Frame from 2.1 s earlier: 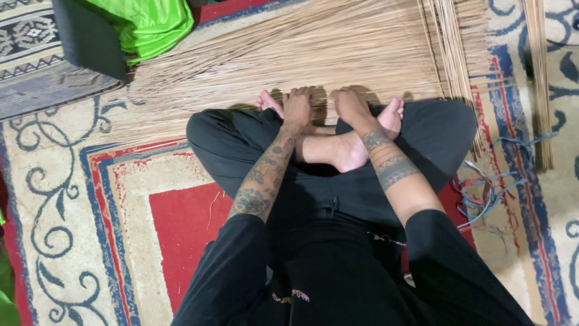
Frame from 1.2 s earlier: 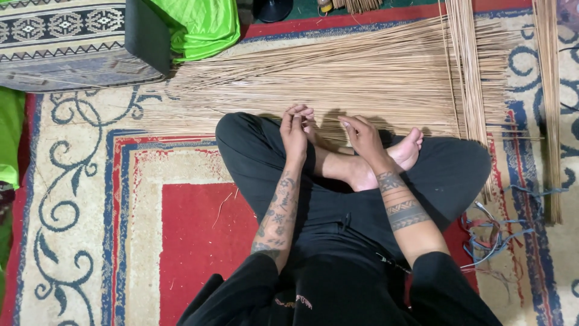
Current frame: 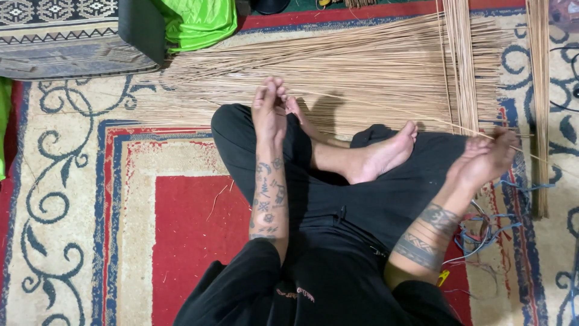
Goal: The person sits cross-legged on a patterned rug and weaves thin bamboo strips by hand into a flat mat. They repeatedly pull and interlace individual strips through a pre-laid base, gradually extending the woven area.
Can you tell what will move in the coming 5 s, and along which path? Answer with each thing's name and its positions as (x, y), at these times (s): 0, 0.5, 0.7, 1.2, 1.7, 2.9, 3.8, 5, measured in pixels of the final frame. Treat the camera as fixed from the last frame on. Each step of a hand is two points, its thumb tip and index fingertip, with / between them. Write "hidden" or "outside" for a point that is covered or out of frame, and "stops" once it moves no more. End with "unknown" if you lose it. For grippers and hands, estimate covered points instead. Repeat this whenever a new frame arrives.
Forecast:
thin bamboo strip: (371, 106) (341, 105) (366, 105) (378, 116) (364, 114) (372, 111) (254, 96) (494, 148)
left hand: (276, 85)/(276, 79) (368, 105)/(373, 101) (343, 96)/(344, 90) (355, 104)/(360, 96) (292, 93)/(292, 87) (312, 95)/(315, 96) (291, 92)/(299, 87) (361, 121)/(367, 115)
right hand: (499, 131)/(487, 134) (400, 111)/(386, 111) (419, 113)/(406, 111) (392, 117)/(383, 113) (439, 123)/(433, 116) (434, 121)/(428, 117) (426, 119)/(418, 116) (379, 122)/(383, 119)

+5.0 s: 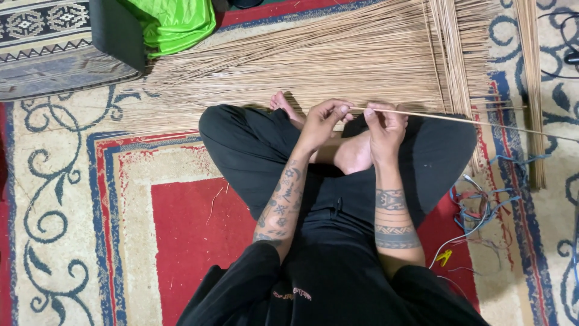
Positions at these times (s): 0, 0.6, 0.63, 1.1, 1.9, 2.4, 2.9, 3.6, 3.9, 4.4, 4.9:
thin bamboo strip: (484, 124) (401, 112) (392, 117) (377, 104) (476, 113) (439, 56) (424, 48) (388, 93) (426, 88) hidden hidden
left hand: (348, 109)/(353, 102) (254, 92)/(261, 91) (265, 91)/(271, 89) (277, 89)/(286, 83) (294, 93)/(297, 88) (364, 123)/(362, 116) (352, 112)/(354, 111) (391, 66)/(402, 72) (432, 104)/(437, 107) (318, 113)/(320, 111) (320, 116)/(325, 112)
right hand: (367, 108)/(370, 104) (368, 109)/(364, 105) (361, 110)/(357, 107) (428, 104)/(422, 99) (456, 108)/(447, 101) (401, 105)/(395, 93) (399, 104)/(402, 89) (401, 204)/(394, 194) (430, 132)/(421, 128) (457, 120)/(454, 115) (469, 95)/(469, 99)

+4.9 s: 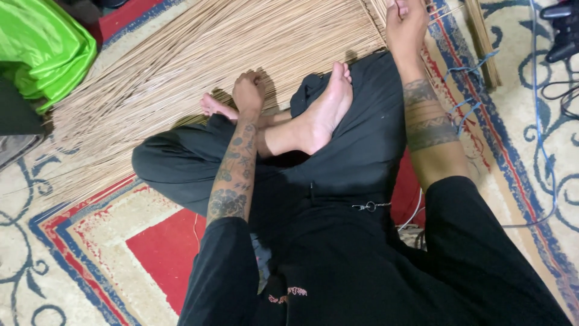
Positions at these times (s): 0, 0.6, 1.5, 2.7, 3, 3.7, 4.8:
thin bamboo strip: hidden hidden hidden (101, 40) (92, 63) (155, 66) (287, 64)
left hand: (258, 85)/(261, 79) (235, 80)/(237, 76) (233, 81)/(232, 79) (193, 54)/(179, 45) (178, 58)/(168, 57) (98, 90)/(101, 87) (239, 54)/(244, 52)
right hand: (396, 4)/(397, 9) (271, 57)/(266, 46) (254, 61)/(254, 63) (254, 38)/(255, 38) (242, 51)/(244, 51) (278, 26)/(279, 5) (282, 58)/(273, 54)

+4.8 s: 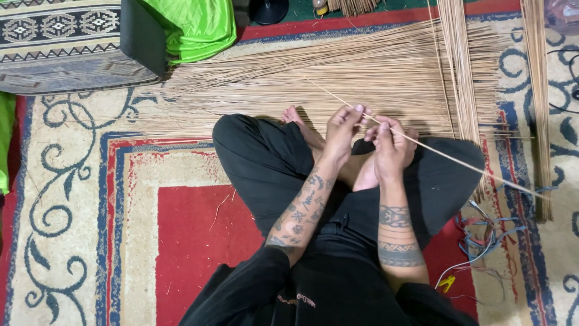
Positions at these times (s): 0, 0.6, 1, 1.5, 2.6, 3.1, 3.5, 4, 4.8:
thin bamboo strip: (389, 128) (399, 128) (413, 133) (423, 121) (394, 126) (377, 118) (372, 117) (359, 113) (315, 104)
left hand: (356, 105)/(359, 105) (314, 96)/(320, 92) (319, 97)/(320, 103) (271, 92)/(276, 85) (330, 96)/(332, 98) (331, 99)/(335, 102) (357, 108)/(364, 102) (359, 113)/(360, 102) (350, 107)/(352, 102)
right hand: (388, 122)/(381, 116) (400, 123)/(392, 120) (404, 124)/(394, 119) (435, 122)/(428, 117) (394, 120)/(387, 115) (397, 122)/(389, 115) (388, 122)/(382, 114) (400, 121)/(395, 116) (406, 121)/(401, 117)

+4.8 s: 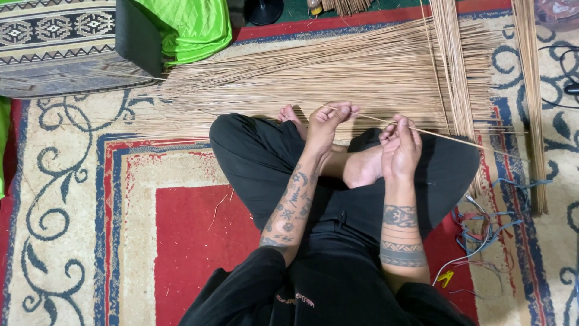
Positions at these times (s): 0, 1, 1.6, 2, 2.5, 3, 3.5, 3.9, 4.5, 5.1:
thin bamboo strip: (312, 105) (271, 95) (227, 93) (203, 80) (247, 45) (449, 69) (484, 105) (480, 79) (453, 143) (408, 136)
left hand: (347, 108)/(349, 103) (346, 108)/(347, 104) (343, 107)/(346, 101) (340, 106)/(342, 102) (335, 103)/(335, 95) (369, 140)/(374, 135) (355, 125)/(355, 134) (363, 141)/(360, 146) (319, 111)/(328, 104) (310, 104)/(313, 95)
right hand: (403, 120)/(398, 117) (401, 120)/(393, 116) (408, 121)/(412, 116) (390, 126)/(412, 113) (368, 128)/(365, 120) (393, 123)/(395, 116) (394, 120)/(398, 120) (401, 121)/(401, 112) (380, 122)/(379, 115) (377, 123)/(374, 116)

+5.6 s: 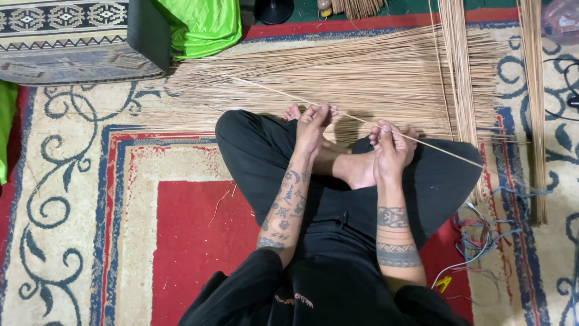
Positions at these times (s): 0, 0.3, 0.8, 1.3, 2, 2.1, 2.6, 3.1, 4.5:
thin bamboo strip: (380, 127) (374, 129) (370, 125) (371, 131) (367, 125) (362, 123) (356, 123) (356, 122) (490, 78)
left hand: (328, 106)/(330, 107) (338, 110)/(342, 113) (334, 111)/(337, 109) (343, 111)/(344, 111) (347, 113)/(350, 111) (342, 111)/(345, 110) (330, 107)/(330, 111) (334, 106)/(334, 109) (365, 129)/(365, 129)
right hand: (384, 127)/(381, 119) (382, 127)/(378, 120) (388, 129)/(384, 124) (373, 130)/(369, 125) (380, 128)/(374, 122) (382, 128)/(376, 122) (380, 128)/(376, 123) (384, 126)/(378, 122) (373, 115)/(367, 106)

